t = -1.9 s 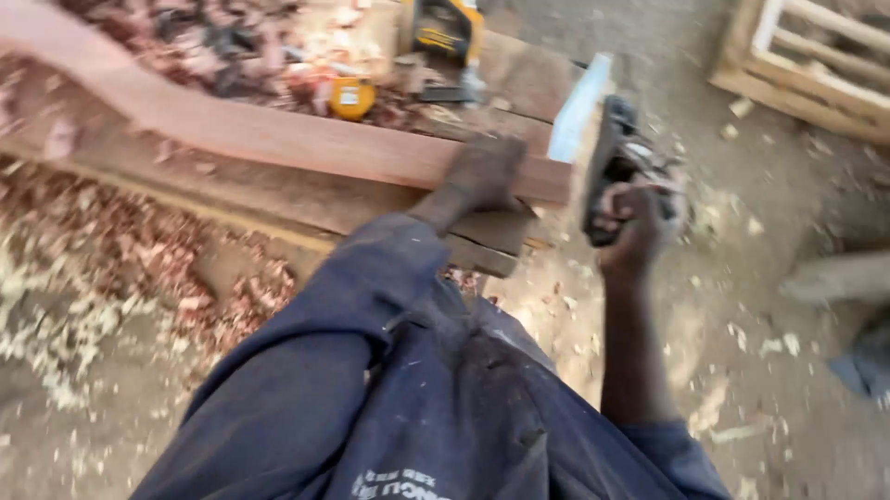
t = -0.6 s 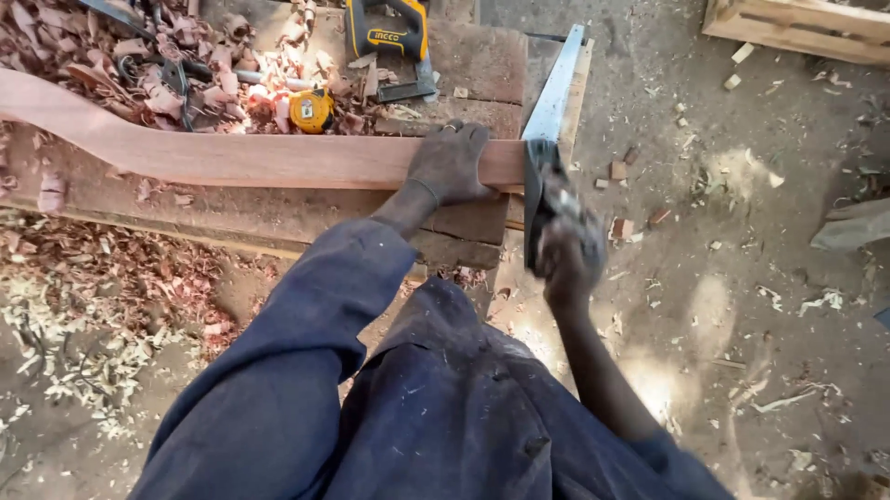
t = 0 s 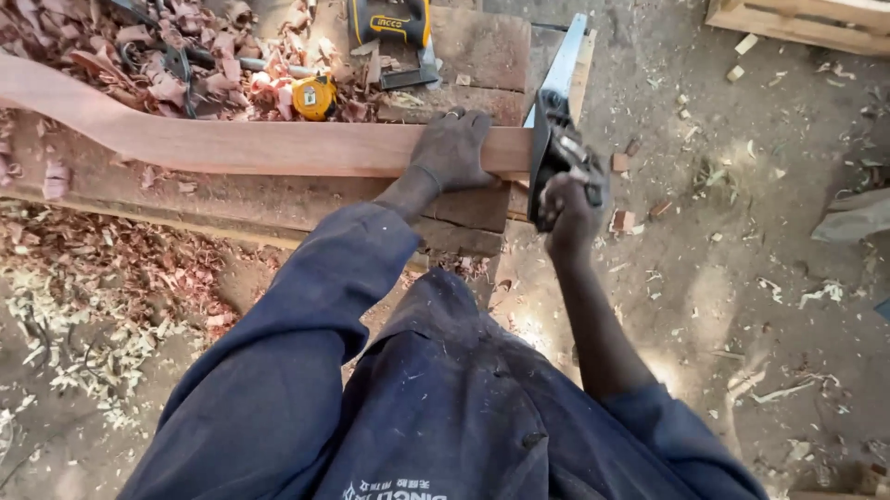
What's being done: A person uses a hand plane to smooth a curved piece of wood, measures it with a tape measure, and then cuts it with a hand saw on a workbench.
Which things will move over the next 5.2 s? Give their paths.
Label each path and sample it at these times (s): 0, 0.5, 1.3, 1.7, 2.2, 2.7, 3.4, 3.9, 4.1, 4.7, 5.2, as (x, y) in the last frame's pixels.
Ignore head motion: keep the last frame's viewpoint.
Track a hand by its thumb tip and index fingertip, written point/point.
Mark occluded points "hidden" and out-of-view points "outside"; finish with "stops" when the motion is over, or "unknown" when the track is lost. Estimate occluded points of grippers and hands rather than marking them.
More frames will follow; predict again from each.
curved reddish wooden piece: (209, 147) (217, 138) (177, 142) (202, 154) (222, 154) (186, 176) (158, 159) (140, 148) (133, 143) (209, 129) (229, 108)
black metal hand plane: (559, 158) (562, 172) (559, 155) (558, 177) (580, 336) (602, 376) (593, 373) (599, 366) (605, 329) (594, 193) (573, 141)
left hand: (488, 183)/(483, 138) (491, 184)/(484, 134) (488, 185)/(480, 131) (497, 187)/(486, 130) (505, 189)/(493, 130) (511, 235)/(530, 175) unknown
right hand: (559, 183)/(557, 212) (576, 197)/(581, 228) (571, 187)/(584, 199) (587, 203)/(579, 206) (596, 338)/(597, 338) (618, 374)/(615, 389) (582, 379)/(579, 372) (609, 369)/(612, 362) (615, 342)/(623, 363) (606, 216)/(602, 241) (584, 178)/(587, 205)

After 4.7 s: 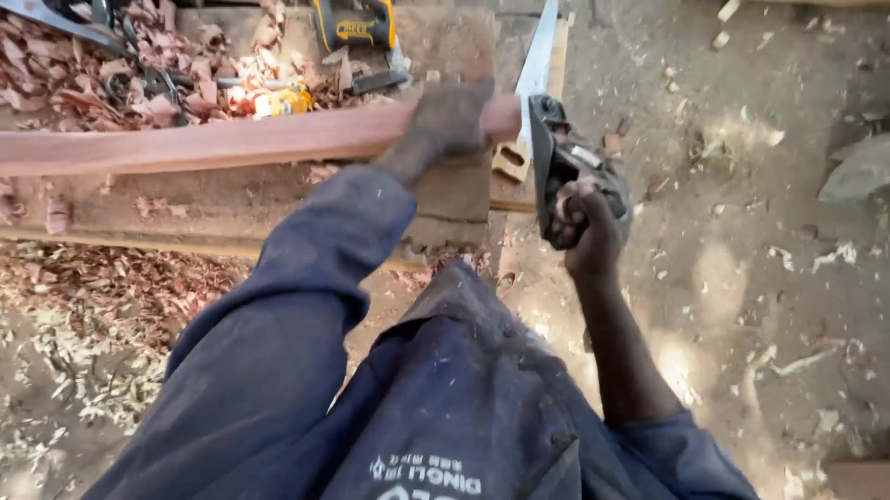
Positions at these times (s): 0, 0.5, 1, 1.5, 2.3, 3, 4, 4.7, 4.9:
curved reddish wooden piece: (195, 146) (213, 124) (235, 130) (229, 127) (231, 125) (228, 125) (216, 132) (183, 175) (192, 170)
black metal hand plane: (567, 167) (545, 119) (542, 108) (535, 160) (539, 131) (531, 186) (546, 142) (549, 288) (550, 274)
left hand: (488, 134)/(488, 96) (483, 161)/(486, 130) (482, 157)/(486, 125) (487, 148)/(484, 121) (487, 154)/(489, 119) (483, 143)/(485, 120) (483, 155)/(493, 120) (495, 204)/(488, 166) (504, 206)/(491, 137)
right hand: (581, 188)/(581, 213) (561, 154)/(566, 181) (538, 159)/(541, 173) (521, 197)/(528, 203) (539, 171)/(548, 178) (536, 199)/(550, 226) (567, 163)/(569, 192) (558, 296)/(565, 296) (562, 280)/(568, 293)

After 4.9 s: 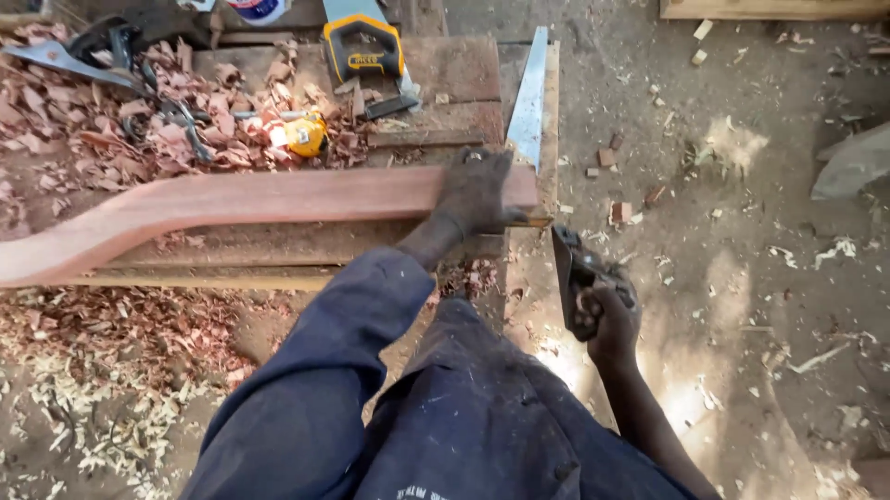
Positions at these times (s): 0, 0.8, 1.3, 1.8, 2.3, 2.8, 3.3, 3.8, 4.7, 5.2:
curved reddish wooden piece: (222, 199) (242, 164) (248, 167) (244, 167) (248, 166) (249, 169) (248, 165) (253, 168) (257, 166) (225, 182)
black metal hand plane: (581, 278) (553, 127) (556, 146) (554, 186) (558, 206) (558, 209) (555, 182) (555, 178) (555, 195) (575, 234)
left hand: (526, 217)/(509, 151) (509, 183)/(490, 142) (500, 181)/(492, 142) (506, 184)/(491, 141) (506, 182)/(492, 143) (504, 187)/(491, 144) (501, 182)/(490, 140) (508, 187)/(488, 144) (504, 185)/(489, 141) (512, 196)/(504, 140)
right hand: (594, 284)/(602, 295) (555, 161)/(563, 169) (563, 171)/(567, 202) (559, 202)/(561, 194) (563, 213)/(569, 222) (562, 225)/(570, 223) (553, 194)/(557, 192) (577, 196)/(583, 223) (579, 208)/(579, 239) (588, 232)/(596, 249)

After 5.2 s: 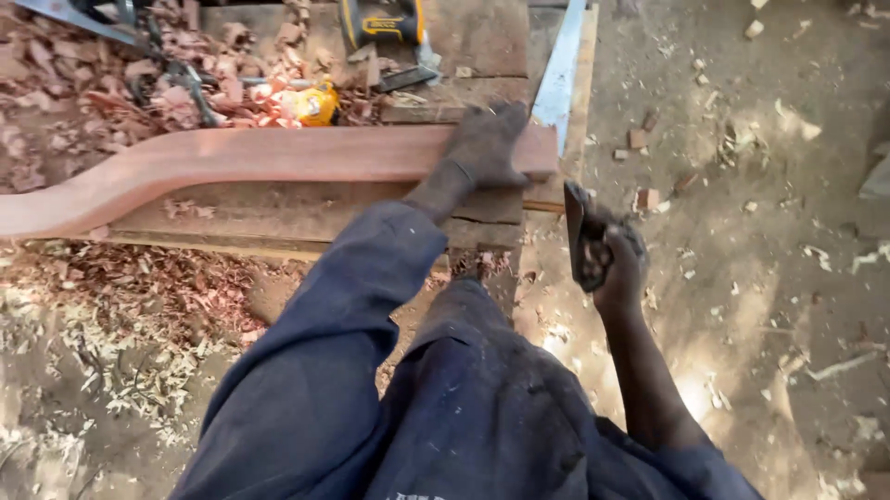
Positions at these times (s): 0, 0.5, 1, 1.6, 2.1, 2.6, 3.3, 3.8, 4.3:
curved reddish wooden piece: (229, 154) (193, 186) (193, 184) (180, 162) (186, 174) (154, 126) (212, 151) (201, 151) (170, 151)
black metal hand plane: (592, 236) (570, 248) (567, 221) (582, 239) (565, 245) (582, 274) (630, 202) (568, 209) (530, 72)
left hand: (530, 189)/(527, 126) (548, 233)/(543, 176) (353, 171)/(285, 181) (319, 156)/(261, 180) (494, 254)/(504, 225) (477, 142)/(476, 90) (490, 156)/(494, 112) (496, 146)/(496, 118) (492, 142)/(495, 124)
right hand: (608, 235)/(614, 255) (590, 211)/(579, 234) (554, 179)/(566, 180) (572, 204)/(595, 200) (560, 230)/(608, 194) (579, 260)/(634, 226) (641, 228)/(669, 199) (580, 221)/(586, 230) (542, 81)/(556, 42)

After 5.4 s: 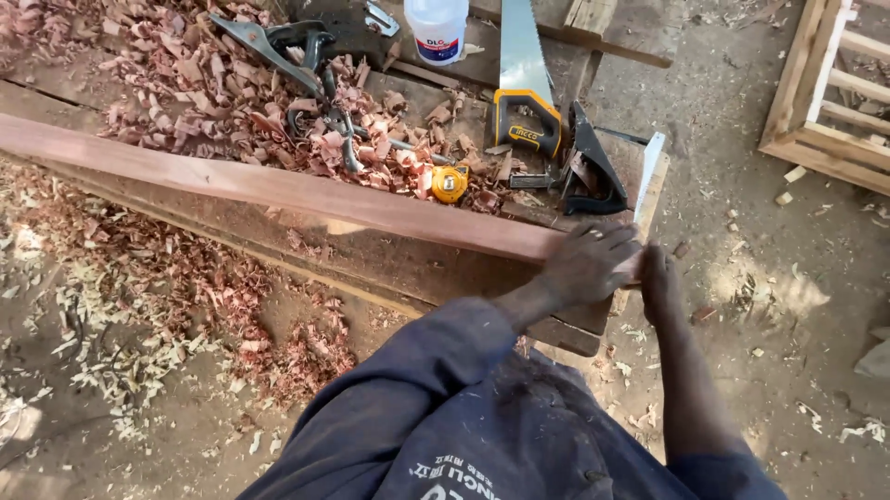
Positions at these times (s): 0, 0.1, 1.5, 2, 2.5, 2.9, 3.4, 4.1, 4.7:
curved reddish wooden piece: (278, 187) (281, 197) (319, 335) (81, 292) (370, 229) (367, 215) (384, 218) (321, 211) (278, 203)
yellow tape measure: (448, 182) (448, 182) (448, 182) (448, 182) (448, 182) (448, 182) (448, 182) (448, 182) (250, 189)
left hand: (621, 275)/(627, 247) (599, 285)/(592, 245) (131, 271)/(181, 275) outside (296, 322)/(287, 278) (392, 209)/(352, 215) (353, 208)/(344, 183) (171, 230)/(170, 229) (178, 191)/(197, 194)
right hand: (652, 247)/(637, 264) (649, 263)/(632, 276) outside (437, 370)/(462, 329) (614, 321)/(638, 322) (612, 331)/(603, 300) (472, 232)/(470, 248) (441, 186)/(456, 169) (152, 199)/(167, 163)

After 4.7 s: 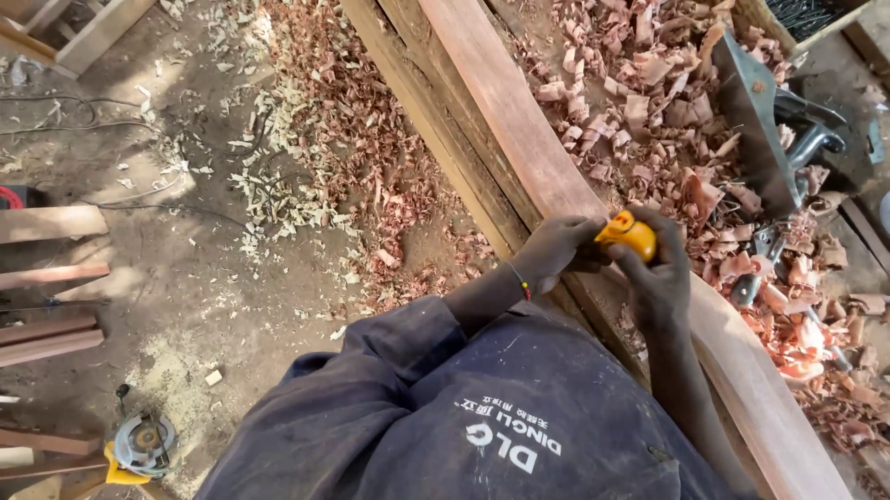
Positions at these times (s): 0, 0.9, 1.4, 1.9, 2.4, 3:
yellow tape measure: (627, 237) (640, 281) (617, 292) (619, 300) (707, 411) (615, 284)
left hand: (602, 224)/(605, 230) (615, 264)/(620, 246) (611, 271)/(614, 249) (602, 285)/(597, 273) (499, 75)/(490, 77) (492, 64)/(485, 61)
right hand: (621, 253)/(646, 215) (662, 254)/(650, 243) (635, 266)/(629, 256) (625, 281)/(626, 272) (695, 379)/(693, 380) (612, 248)/(609, 263)

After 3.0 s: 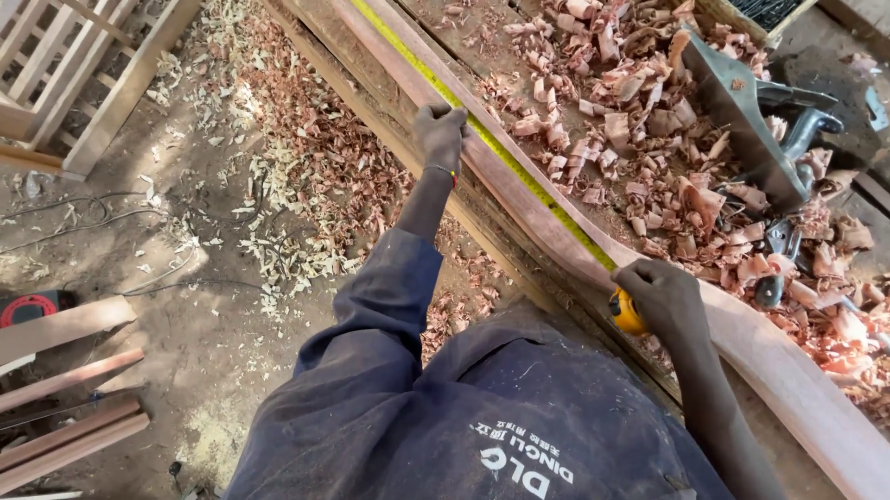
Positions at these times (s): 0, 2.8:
yellow tape measure: (629, 311) outside
left hand: (463, 112)/(455, 110) outside
right hand: (619, 277)/(618, 290) outside

